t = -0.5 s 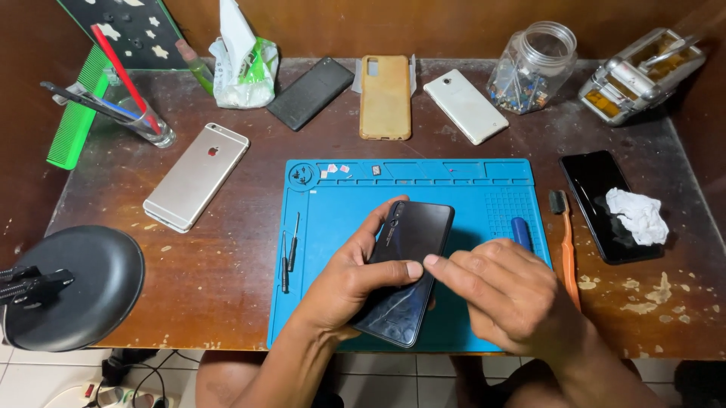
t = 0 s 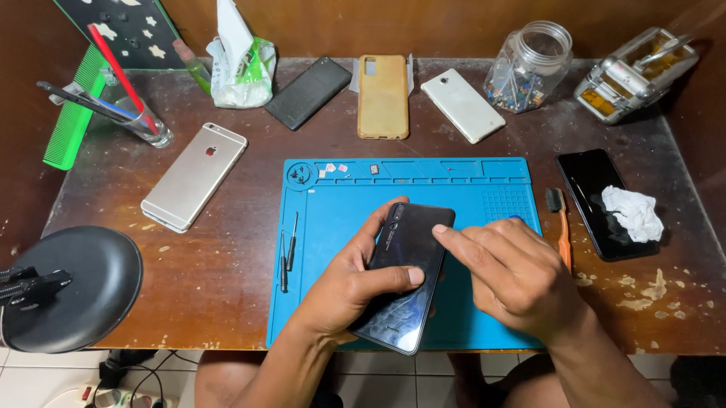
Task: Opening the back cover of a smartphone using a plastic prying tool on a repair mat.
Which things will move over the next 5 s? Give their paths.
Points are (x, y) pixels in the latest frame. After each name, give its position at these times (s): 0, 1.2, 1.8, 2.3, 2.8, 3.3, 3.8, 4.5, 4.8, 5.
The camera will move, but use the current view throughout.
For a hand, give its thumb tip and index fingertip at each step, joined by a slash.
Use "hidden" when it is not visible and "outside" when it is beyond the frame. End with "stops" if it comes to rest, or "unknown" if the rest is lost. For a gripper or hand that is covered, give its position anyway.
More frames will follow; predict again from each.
glossy black smartphone: (404, 274) (395, 238) (398, 229) (403, 225) (393, 227) (378, 224) (365, 223) (370, 227) stops
blue plastic prying tool: hidden (421, 268) (433, 247) (446, 242) (445, 253) (440, 273) (438, 275) hidden hidden hidden
left hand: (419, 275)/(411, 201) (335, 192)/(376, 164) (381, 228)/(360, 162) (399, 273)/(365, 163) (412, 274)/(355, 172) (392, 264)/(343, 177) (396, 260)/(319, 177) (408, 263)/(318, 184) (402, 263)/(317, 187) (403, 260)/(319, 186)
right hand: (481, 242)/(441, 229) (395, 304)/(398, 266) (426, 289)/(418, 253) (441, 282)/(433, 246) (439, 287)/(432, 260) (454, 287)/(443, 268) (439, 280)/(425, 242) (441, 286)/(424, 253) stops

